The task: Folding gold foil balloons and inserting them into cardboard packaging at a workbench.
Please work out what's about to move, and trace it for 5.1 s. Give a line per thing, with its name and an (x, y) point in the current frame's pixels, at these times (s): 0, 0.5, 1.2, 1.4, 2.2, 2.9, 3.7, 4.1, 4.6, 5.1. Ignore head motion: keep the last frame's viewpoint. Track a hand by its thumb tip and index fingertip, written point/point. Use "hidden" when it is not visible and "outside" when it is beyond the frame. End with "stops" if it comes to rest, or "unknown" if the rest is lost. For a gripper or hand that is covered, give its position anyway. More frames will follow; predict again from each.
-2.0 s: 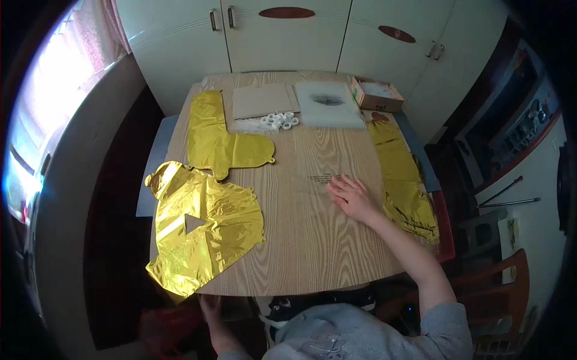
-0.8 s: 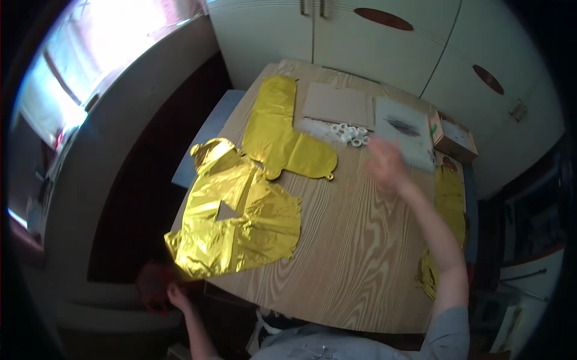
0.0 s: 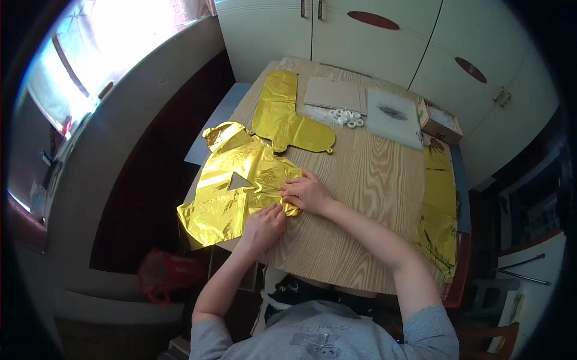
gold foil letter A balloon: (243, 187) (244, 187) (243, 187) (242, 187) (244, 188) (244, 186) (243, 187) (242, 185) (238, 181) (228, 178)
left hand: (281, 221)/(279, 215) (282, 218)/(280, 215) (285, 222)/(282, 215) (284, 221)/(279, 212) (286, 218)/(282, 214) (282, 212)/(280, 207) (276, 200)/(271, 201) (248, 190)/(250, 188) (234, 191)/(237, 189) (201, 183)/(205, 183)
right hand: (285, 201)/(283, 194) (300, 216)/(293, 209) (300, 213)/(297, 208) (298, 210)/(295, 208) (294, 207)/(292, 201) (289, 201)/(286, 197) (290, 215)/(286, 192) (287, 216)/(286, 183) (266, 202)/(272, 182) (259, 213)/(259, 180)

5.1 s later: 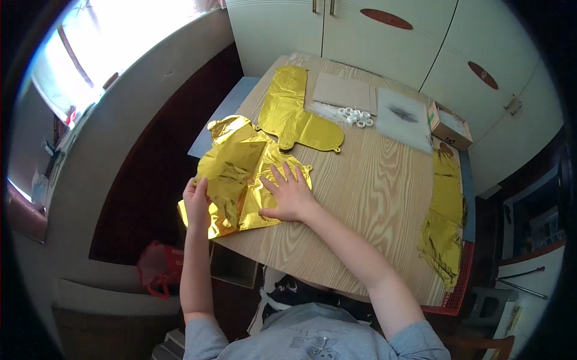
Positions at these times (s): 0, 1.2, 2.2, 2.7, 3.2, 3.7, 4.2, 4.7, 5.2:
gold foil letter A balloon: (233, 173) (178, 165) (90, 182) (98, 238) (252, 233) (348, 230) (364, 216) (359, 218) (375, 193)
left hand: (204, 177)/(208, 177) (122, 159)/(126, 156) (32, 177)/(36, 178) (63, 199)/(67, 196) (308, 239)/(302, 239) (384, 171)/(385, 177) (329, 231)/(337, 200) (286, 217)/(285, 212) (333, 262)/(354, 237)

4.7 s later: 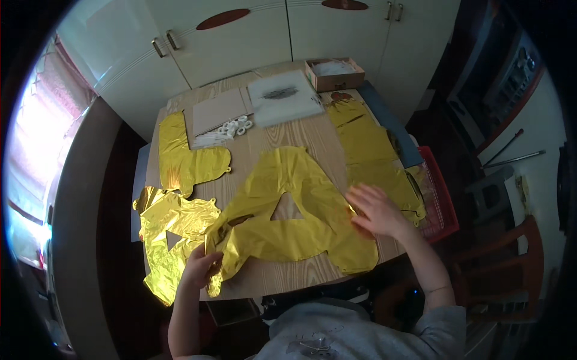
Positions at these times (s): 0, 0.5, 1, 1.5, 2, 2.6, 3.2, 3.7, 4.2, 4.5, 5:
gold foil letter A balloon: (290, 211) (282, 186) stops
rounded gold foil letter balloon: (371, 157) (371, 157) (373, 161) (377, 162) (387, 151) (431, 85) (460, 97) (426, 139) (335, 194) (320, 218) (298, 210)
left hand: (220, 252)/(218, 247) (276, 269)/(278, 239) (312, 224)/(313, 195) (364, 192)/(368, 183) (366, 168)/(361, 144) (357, 174)/(363, 146) (361, 177)/(380, 169) (366, 202)/(389, 191) (305, 234)/(313, 226) (263, 215)/(258, 198) (275, 156)/(275, 152)
right hand: (353, 221)/(348, 194) (374, 203)/(374, 195) (375, 194)/(381, 189) (387, 167)/(393, 171) (387, 116)/(389, 116) (473, 62)/(471, 62) (498, 73)/(491, 71) (428, 86)/(432, 81) (317, 254)/(310, 250) (289, 284)/(281, 278) (291, 286)/(285, 276)

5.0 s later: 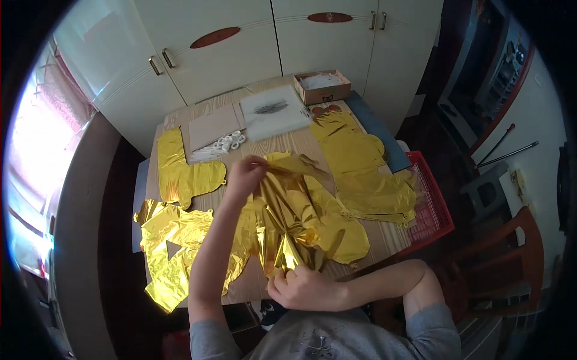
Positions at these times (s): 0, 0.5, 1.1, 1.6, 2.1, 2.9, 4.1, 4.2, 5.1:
left hand: (266, 168)/(266, 164) (259, 180)/(248, 181) (252, 172)/(244, 173) (252, 169)/(244, 171) (274, 211)/(263, 187) (272, 229)/(263, 210) (205, 260)/(191, 239) (192, 269)/(175, 249) (142, 294)/(141, 293)
right hand: (284, 287)/(278, 278) (294, 294)/(288, 286) (329, 246)/(331, 223) (345, 229)/(344, 211) (359, 208)/(354, 197) (347, 192)/(345, 187) (339, 220)/(331, 208) (338, 220)/(331, 207) (326, 218)/(320, 208)

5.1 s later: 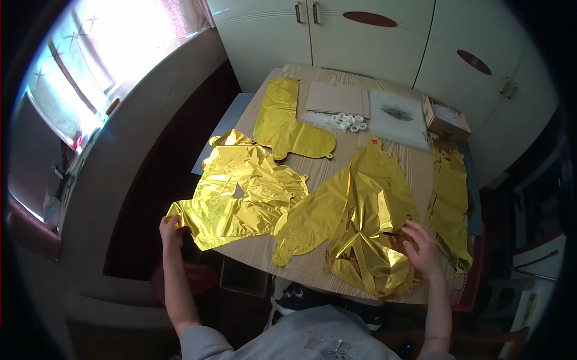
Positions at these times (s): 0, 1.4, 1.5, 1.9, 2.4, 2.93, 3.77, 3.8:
stack of gold foil letter A balloons: (245, 193) (230, 192) (224, 189) (206, 164) (176, 118) (239, 196) (241, 186) (240, 186)
left hand: (176, 214)/(175, 212) (169, 219)/(169, 214) (163, 217)/(162, 215) (205, 210)/(179, 191) (114, 144)/(113, 138) (216, 238)/(212, 238) (218, 230)/(217, 229) (219, 230)/(217, 229)
right hand: (406, 243)/(405, 231) (266, 181)/(269, 178) (253, 170)/(252, 168) (205, 133)/(205, 130) (186, 60)/(202, 49) (286, 189)/(285, 179) (292, 158)/(291, 154) (292, 156)/(292, 153)

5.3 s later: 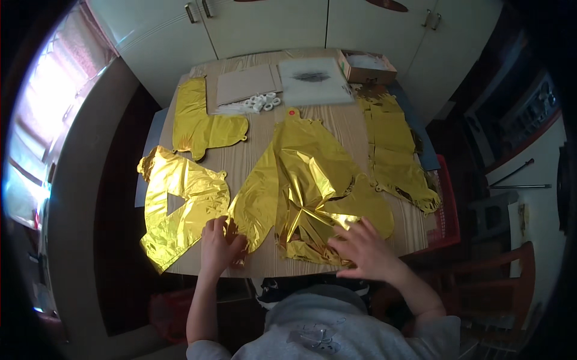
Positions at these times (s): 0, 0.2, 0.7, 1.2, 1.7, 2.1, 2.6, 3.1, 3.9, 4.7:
rounded gold foil letter balloon: (316, 196) (317, 197) (319, 199) (322, 197) (327, 203) stops
left hand: (240, 238)/(225, 219) (245, 248)/(232, 226) (286, 235)/(269, 204) (304, 190)/(294, 163) (315, 186)/(312, 154) (313, 182)/(313, 152) unknown
right hand: (340, 271)/(333, 240) (348, 273)/(335, 247) (343, 267)/(339, 259) (346, 265)/(345, 260) (349, 271)/(345, 265) (363, 229)/(368, 205) (361, 230)/(367, 204) (276, 164)/(270, 147) (240, 132)/(243, 129) (239, 139)/(241, 137)

